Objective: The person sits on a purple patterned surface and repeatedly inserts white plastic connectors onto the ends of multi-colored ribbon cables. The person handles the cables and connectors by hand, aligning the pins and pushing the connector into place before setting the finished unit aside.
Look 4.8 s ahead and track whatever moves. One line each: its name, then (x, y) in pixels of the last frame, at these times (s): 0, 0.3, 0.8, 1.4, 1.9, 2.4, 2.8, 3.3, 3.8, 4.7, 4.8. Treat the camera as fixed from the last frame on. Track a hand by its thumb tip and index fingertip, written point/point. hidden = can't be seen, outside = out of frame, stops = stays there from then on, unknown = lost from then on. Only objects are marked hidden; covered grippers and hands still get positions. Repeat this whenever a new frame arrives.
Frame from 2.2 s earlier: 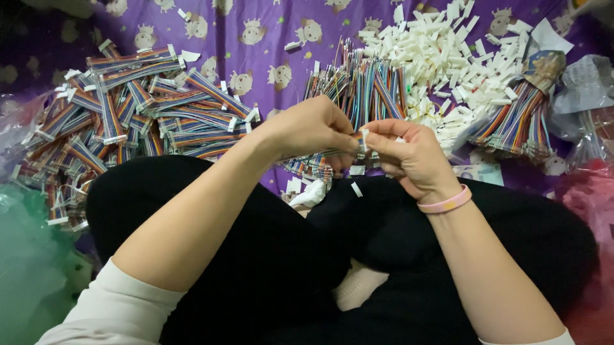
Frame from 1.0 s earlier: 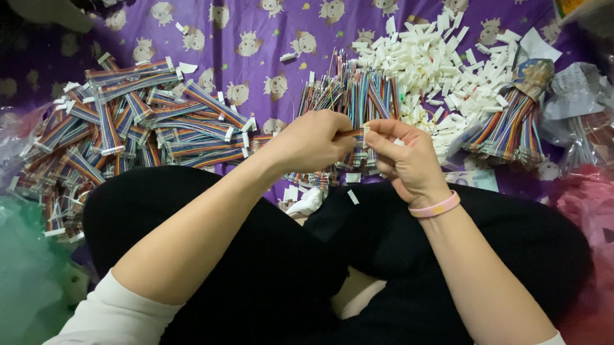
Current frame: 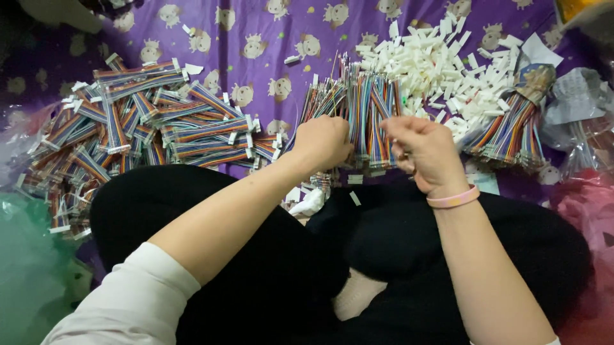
rainbow ribbon cable: hidden (360, 128) (372, 96) (375, 89) (353, 100) (346, 153) (341, 174) (336, 173) (336, 146) (326, 152) (322, 155)
handful of white connectors: hidden hidden hidden hidden hidden hidden hidden hidden (400, 149) (401, 163) (400, 167)
left hand: (351, 145)/(333, 148) (365, 146)/(352, 152) (372, 113)/(374, 123) (378, 132)/(378, 144) (371, 92)/(367, 107) (376, 133)/(371, 140) (385, 140)/(386, 145) (382, 144)/(382, 146) (373, 119)/(374, 128) (374, 137)/(375, 142) (372, 145)/(372, 148)
right hand: (388, 120)/(387, 129) (373, 138)/(378, 149) (377, 135)/(389, 156) (364, 147)/(370, 155) (357, 153)/(359, 159) (389, 105)/(376, 124) (385, 113)/(379, 122) (382, 119)/(376, 123) (406, 118)/(380, 112) (377, 142)/(369, 140) (372, 150)/(364, 147)

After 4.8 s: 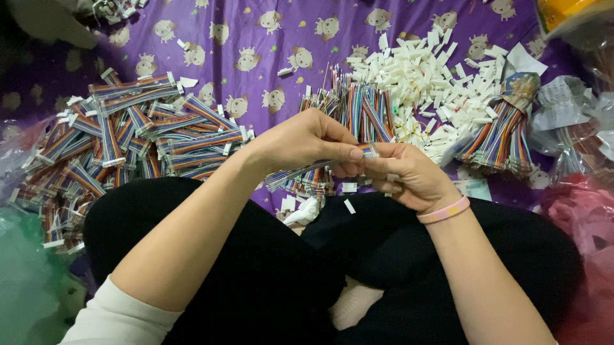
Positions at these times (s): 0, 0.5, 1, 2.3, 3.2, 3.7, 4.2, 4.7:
rainbow ribbon cable: (315, 167) (306, 175) (302, 172) (297, 175) (304, 165) (305, 165) (304, 159) (303, 154)
handful of white connectors: (392, 177) (389, 173) (402, 176) (383, 163) (385, 159) (384, 157) (385, 154) (379, 157)
left hand: (362, 158)/(363, 160) (355, 176)/(354, 180) (346, 172)/(345, 179) (344, 170)/(345, 176) (337, 150)/(342, 161) (340, 157)/(342, 173) (349, 157)/(349, 172) (344, 157)/(338, 161)
right hand: (365, 161)/(356, 158) (361, 172)/(355, 162) (370, 170)/(358, 156) (347, 168)/(349, 156) (351, 159)/(354, 148) (352, 155)/(356, 146) (356, 155)/(360, 148) (352, 151)/(353, 146)

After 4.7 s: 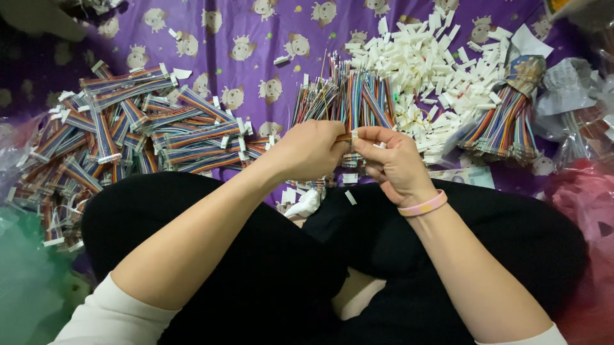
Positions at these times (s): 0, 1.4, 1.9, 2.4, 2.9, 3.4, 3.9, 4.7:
rainbow ribbon cable: (302, 145) (172, 110) stops
white plastic connector: (354, 137) (181, 71) stops
rainbow ribbon cable: hidden (359, 77) (358, 94) (335, 103) (326, 121) (334, 174) (331, 172) (333, 163)
handful of white connectors: (380, 146) hidden hidden hidden hidden hidden hidden (394, 154)
left hand: (345, 147)/(338, 151) (353, 117)/(350, 122) (359, 126)/(351, 131) (344, 83)/(347, 100) (328, 68)/(336, 71) (366, 150)/(366, 153) (364, 150)/(365, 152) (368, 143)/(366, 143)
right hand: (352, 140)/(353, 135) (356, 139)/(354, 147) (358, 140)/(364, 154) (344, 160)/(348, 168) (336, 176)/(339, 187) (371, 117)/(367, 123) (373, 119)/(367, 135) (379, 110)/(365, 126)

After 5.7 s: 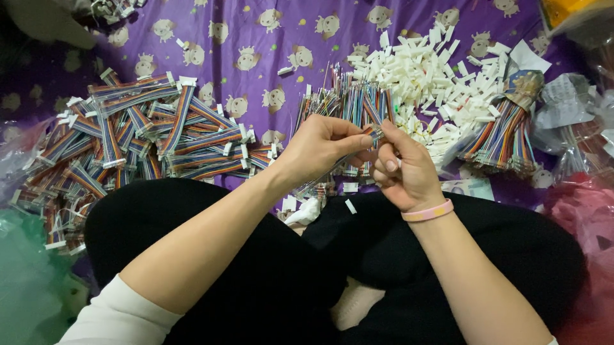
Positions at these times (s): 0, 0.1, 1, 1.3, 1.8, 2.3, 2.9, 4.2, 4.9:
rainbow ribbon cable: (331, 163) (333, 164) (326, 163) (332, 168) (331, 159) (323, 169) (305, 170) (298, 170) (297, 169)
white plastic connector: hidden hidden hidden hidden hidden hidden (367, 156) (355, 159) (355, 163)
handful of white connectors: hidden hidden (385, 162) (388, 162) hidden hidden (405, 170) hidden hidden
left hand: (373, 141)/(371, 146) (370, 140)/(371, 143) (365, 144)/(367, 150) (375, 152)/(379, 151) (373, 138)/(380, 139) (366, 163)/(371, 162) (349, 167)/(348, 168) (344, 167)/(340, 169) (341, 168)/(341, 169)
right hand: (384, 118)/(390, 158) (386, 118)/(392, 161) (384, 150)/(372, 127) (380, 129)/(366, 133) (376, 138)/(368, 135) (372, 158)/(361, 146) (373, 159)/(362, 146) (358, 158)/(353, 146) (355, 164)/(354, 152)

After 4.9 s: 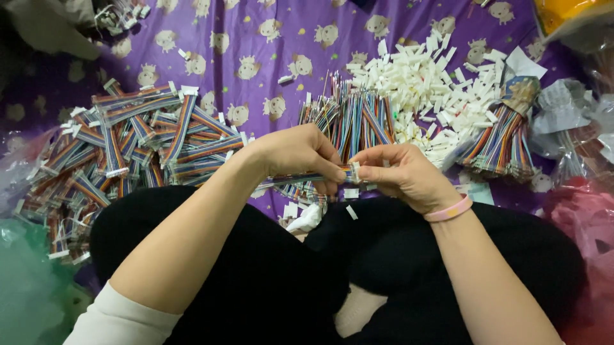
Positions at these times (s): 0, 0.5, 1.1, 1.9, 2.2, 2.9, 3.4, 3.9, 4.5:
rainbow ribbon cable: (299, 178) (302, 173) (303, 169) (312, 158) (312, 150) (314, 148) (314, 147) (315, 150) (298, 153)
white plastic connector: (356, 172) (351, 164) (355, 161) (364, 153) (367, 150) (369, 150) (367, 150) (366, 152) (347, 152)
left hand: (343, 177)/(343, 178) (339, 170)/(339, 173) (345, 164)/(345, 172) (352, 151)/(347, 153) (351, 158)/(340, 156) (357, 160)/(345, 158) (351, 158)/(341, 155) (351, 150)/(344, 150) (338, 155)/(332, 162)
right hand: (357, 172)/(355, 160) (352, 164)/(351, 157) (355, 159)/(356, 152) (365, 150)/(364, 144) (370, 148)/(367, 145) (370, 146)/(367, 142) (370, 148)/(366, 143) (366, 151)/(365, 143) (353, 153)/(352, 150)

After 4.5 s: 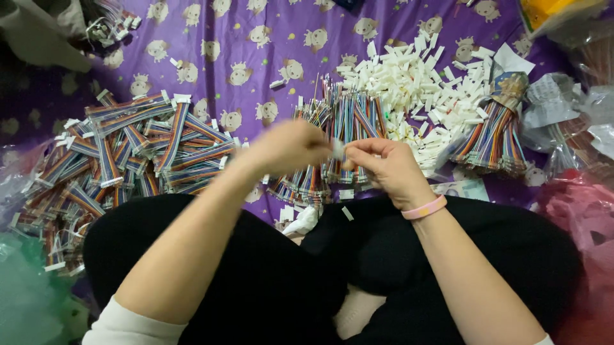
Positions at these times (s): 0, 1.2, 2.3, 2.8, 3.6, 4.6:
rainbow ribbon cable: (288, 151) (203, 121) stops
white plastic connector: (338, 149) (242, 121) stops
rainbow ribbon cable: hidden (361, 132) (330, 119) (335, 181) stops
left hand: (330, 153)/(325, 161) (361, 136)/(360, 154) (342, 104)/(345, 115) (356, 149)/(354, 157) (358, 156)/(358, 158) (358, 155)/(359, 159)
right hand: (346, 151)/(345, 149) (368, 145)/(371, 152) (339, 169)/(348, 182) (364, 129)/(360, 136) (361, 140)/(362, 136) (360, 141)/(362, 136)

